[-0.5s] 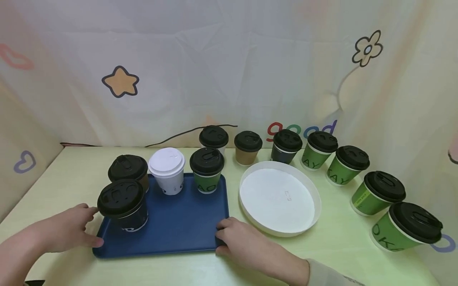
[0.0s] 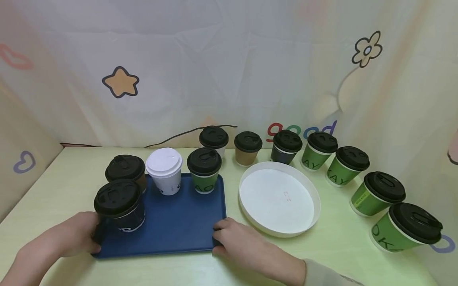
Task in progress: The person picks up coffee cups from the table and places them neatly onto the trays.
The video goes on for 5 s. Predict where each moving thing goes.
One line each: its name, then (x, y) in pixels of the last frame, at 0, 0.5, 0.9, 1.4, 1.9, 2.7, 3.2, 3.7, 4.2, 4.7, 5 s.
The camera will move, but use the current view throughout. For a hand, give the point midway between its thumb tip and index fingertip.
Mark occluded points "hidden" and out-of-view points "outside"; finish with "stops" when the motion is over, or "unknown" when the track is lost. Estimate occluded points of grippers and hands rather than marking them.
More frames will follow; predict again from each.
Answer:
black paper cup with black lid: (121, 206) (108, 204) (99, 202) stops
blue rectangular tray: (162, 216) (150, 213) (141, 211) stops
white paper cup with black lid: (215, 141) (215, 141) (215, 141) (215, 141) (215, 141) (213, 145) (213, 145) (214, 148) (218, 155) (214, 170) (198, 188)
brown paper cup with black lid: (127, 172) (116, 171) (107, 169) stops
white paper cup with white lid: (165, 171) (153, 169) (145, 168) stops
green paper cup with black lid: (204, 170) (193, 168) (184, 167) stops
right hand: (217, 241) (207, 239) (197, 236) (209, 178) (223, 153) (217, 153) (216, 149) (214, 149) (215, 156) (211, 172) (199, 189)

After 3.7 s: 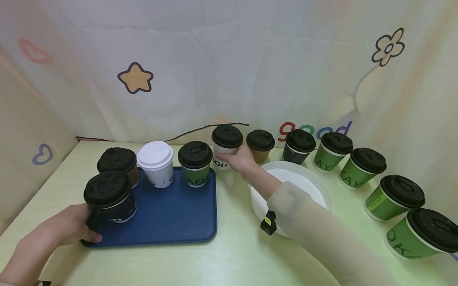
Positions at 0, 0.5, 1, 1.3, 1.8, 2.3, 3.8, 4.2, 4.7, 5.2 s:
white paper cup with black lid: (226, 146) (230, 153) (226, 168) (210, 186) (183, 197) (164, 198) (152, 197) stops
right hand: (225, 147) (227, 154) (223, 170) (211, 187) (189, 198) (173, 200) (209, 184) (246, 153) (264, 145) (264, 145)

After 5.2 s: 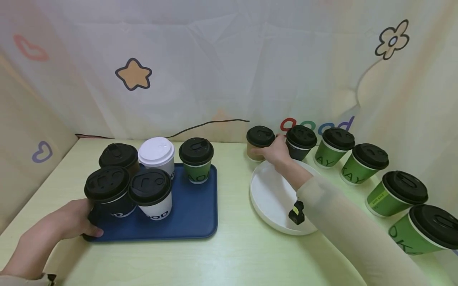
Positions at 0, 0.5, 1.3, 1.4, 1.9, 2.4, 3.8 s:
brown paper cup with black lid: (259, 143) (258, 143) (251, 142) (250, 144) (238, 166) (215, 195) (184, 194)
right hand: (264, 142) (261, 143) (257, 143) (256, 145) (244, 165) (221, 190) (211, 215)

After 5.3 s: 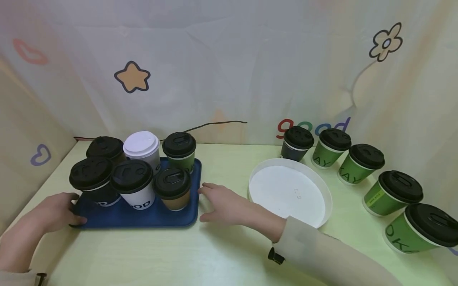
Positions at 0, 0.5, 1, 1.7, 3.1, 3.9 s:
white round tray: (290, 195) (290, 195) (290, 195) (290, 195) (268, 202) (263, 203)
right hand: (202, 200) (248, 201) (280, 211) (314, 181) (302, 192) (298, 177)

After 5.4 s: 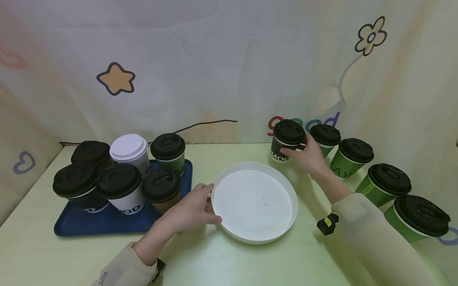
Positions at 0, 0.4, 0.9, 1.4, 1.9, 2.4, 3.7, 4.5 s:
black paper cup with black lid: (286, 141) (272, 144) (243, 170) (232, 171) stops
green paper cup with black lid: (324, 141) (324, 141) (324, 141) (324, 141) (324, 141) (324, 141) (320, 142) (298, 142)
right hand: (286, 142) (274, 145) (248, 169) (237, 171) (253, 165) (296, 156) (317, 148) (293, 147)

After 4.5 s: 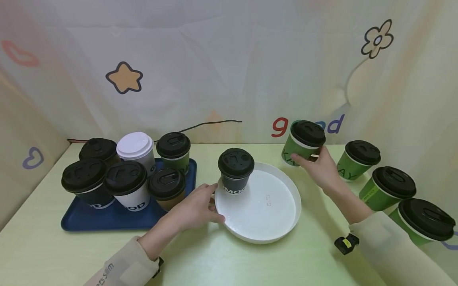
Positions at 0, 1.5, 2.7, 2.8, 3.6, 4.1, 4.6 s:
green paper cup with black lid: (303, 143) (267, 166) (264, 163) (259, 162) stops
right hand: (298, 148) (266, 170) (267, 168) (273, 168) (333, 166) (345, 167) (351, 160)

